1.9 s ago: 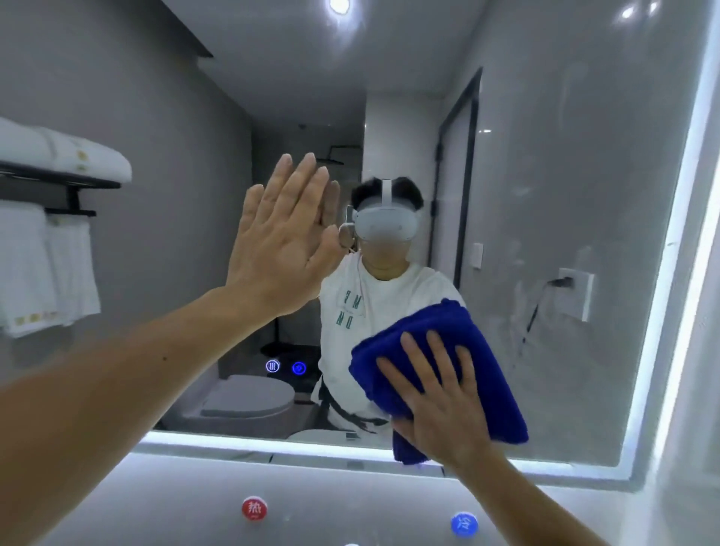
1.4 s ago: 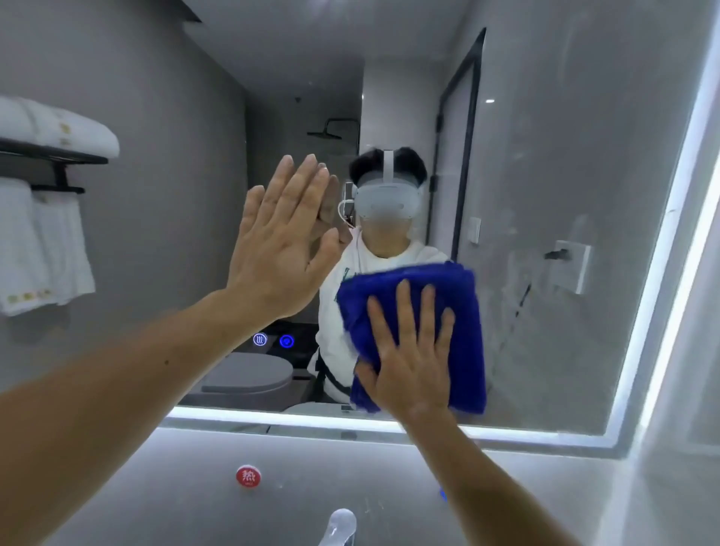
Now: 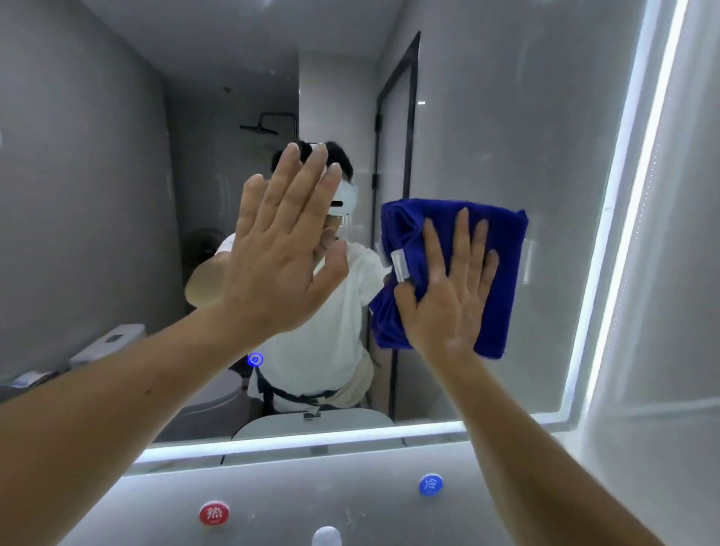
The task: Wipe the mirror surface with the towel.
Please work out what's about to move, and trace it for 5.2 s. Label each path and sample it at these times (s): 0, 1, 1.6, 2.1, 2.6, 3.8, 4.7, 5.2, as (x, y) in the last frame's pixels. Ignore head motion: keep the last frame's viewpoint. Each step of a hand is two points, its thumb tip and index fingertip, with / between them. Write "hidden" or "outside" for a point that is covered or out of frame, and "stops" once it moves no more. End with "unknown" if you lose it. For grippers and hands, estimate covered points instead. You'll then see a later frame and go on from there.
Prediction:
blue microfiber towel: (450, 277) (415, 343) (484, 40) (447, 122) outside outside (502, 207) (509, 150)
left hand: (336, 235)/(329, 165) (347, 209)/(337, 129) (373, 93)/(353, 9) (348, 34)/outside outside outside (455, 64)/outside (428, 104)/(416, 32)
right hand: (406, 273)/(434, 216) (375, 362)/(372, 309) (438, 24)/outside (402, 141)/(390, 67) outside outside (441, 221)/(461, 147) (451, 141)/(491, 72)

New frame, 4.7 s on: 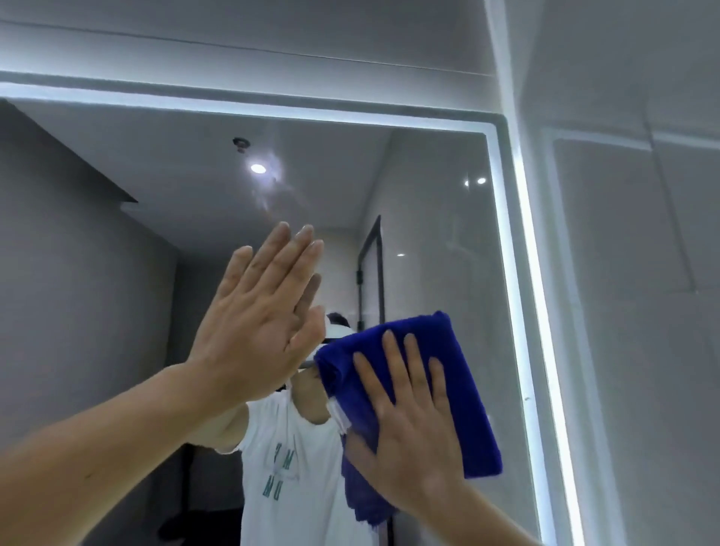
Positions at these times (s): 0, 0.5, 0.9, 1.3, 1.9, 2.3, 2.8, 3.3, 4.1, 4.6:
blue microfiber towel: (409, 411) (406, 352) (415, 455) (417, 474) (440, 512) outside outside outside outside outside
left hand: (316, 305)/(313, 245) (301, 335)/(292, 276) (314, 379)/(305, 310) (304, 413)/(294, 341) (340, 455)/(328, 378) (356, 484)/(347, 409) (356, 470)/(343, 396) (374, 478)/(367, 401) (400, 466)/(391, 387) (386, 437)/(381, 361)
right hand: (350, 428)/(360, 352) (350, 348)/(376, 289) (354, 476)/(364, 398) (362, 478)/(384, 406) (379, 523)/(396, 454) outside outside/(441, 512) outside/(493, 544) outside/(507, 501) outside/(519, 507)

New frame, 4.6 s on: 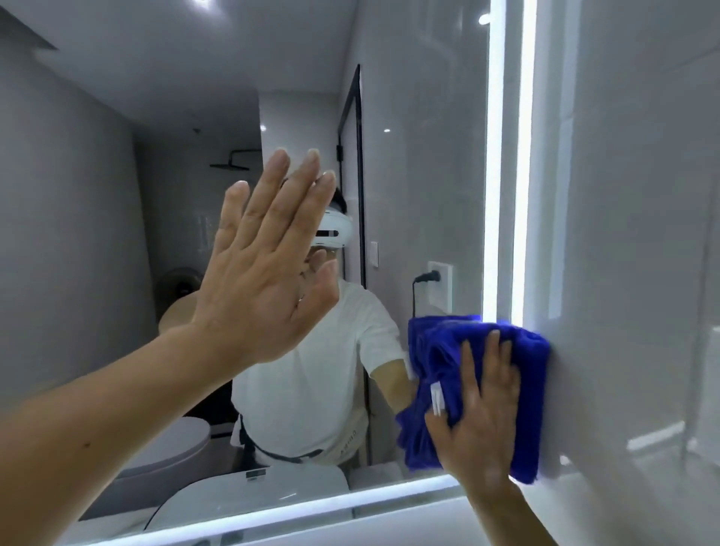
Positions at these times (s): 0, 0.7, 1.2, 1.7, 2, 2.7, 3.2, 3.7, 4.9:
blue microfiber towel: (476, 396) (442, 267) (459, 57) (471, 49) (394, 4) (479, 50) outside outside (247, 81)
left hand: (325, 255)/(318, 170) (303, 186)/(287, 90) (244, 77)/outside (202, 72)/outside (186, 24)/outside outside outside outside outside
right hand: (434, 378)/(466, 332) (401, 261)/(430, 195) (413, 22)/outside (421, 19)/outside outside (441, 6)/outside outside outside (219, 122)/(157, 62)

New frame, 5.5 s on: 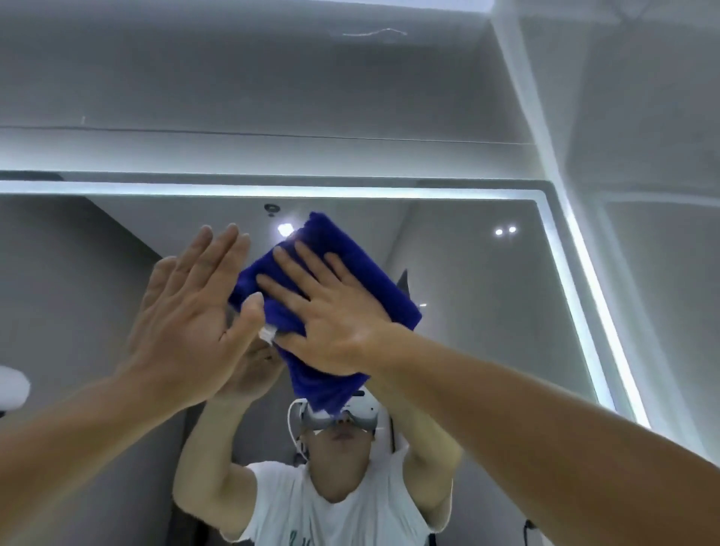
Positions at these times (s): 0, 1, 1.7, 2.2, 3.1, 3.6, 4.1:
blue microfiber towel: (326, 310) (471, 326) outside outside outside outside outside
left hand: (254, 293)/(240, 229) (273, 357)/(264, 285) (298, 531)/(281, 439) outside/(258, 500) outside outside outside
right hand: (271, 326)/(260, 269) (435, 345)/(413, 290) outside outside outside outside outside

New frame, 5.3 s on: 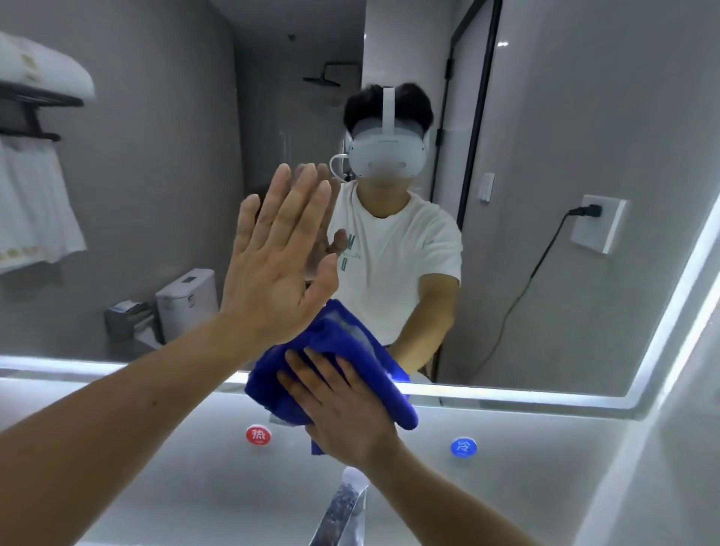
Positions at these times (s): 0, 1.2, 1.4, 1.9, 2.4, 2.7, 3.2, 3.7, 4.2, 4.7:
blue microfiber towel: (330, 375) (595, 441) (582, 488) outside outside outside outside outside outside outside
left hand: (328, 248)/(319, 181) (531, 346)/(530, 277) (539, 386)/(535, 316) (512, 526)/(493, 524) outside outside outside outside outside outside/(445, 524)
right hand: (318, 406)/(299, 360) (562, 444)/(595, 409) (578, 493)/(586, 441) outside/(478, 533) outside outside outside outside outside outside

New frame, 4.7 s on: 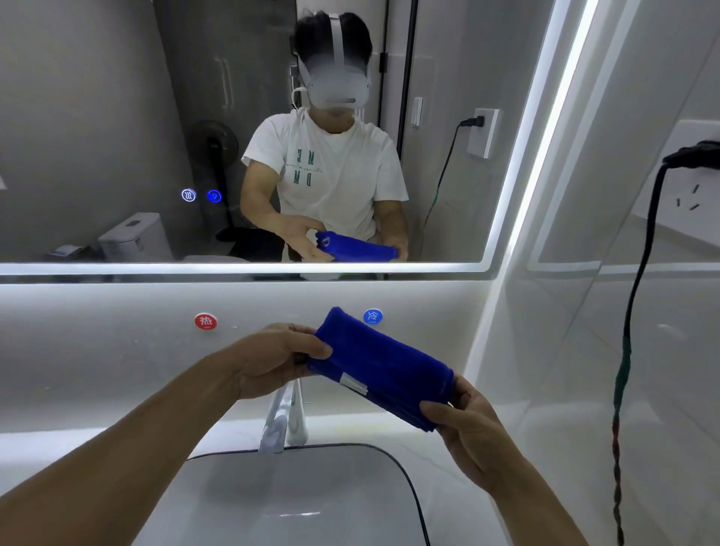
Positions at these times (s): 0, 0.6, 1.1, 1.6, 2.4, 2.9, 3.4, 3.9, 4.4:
blue microfiber towel: (379, 369) (431, 206) (422, 192) (521, 120) (523, 127) (452, 227) (484, 245) (451, 145) (485, 201)
left hand: (328, 358)/(337, 344) (438, 165)/(444, 153) (448, 68)/(455, 58) (435, 111)/(448, 46) (433, 131)/(440, 70) (399, 150)/(401, 93) (396, 155)/(397, 99) (395, 126)/(395, 64) (402, 98)/(405, 25)
right hand: (421, 417)/(421, 372) (410, 261)/(462, 225) (385, 212)/(400, 179) (495, 114)/(525, 72) (495, 126)/(526, 81) (421, 253)/(442, 211) (465, 271)/(473, 238) (415, 171)/(439, 117) (454, 204)/(478, 177)

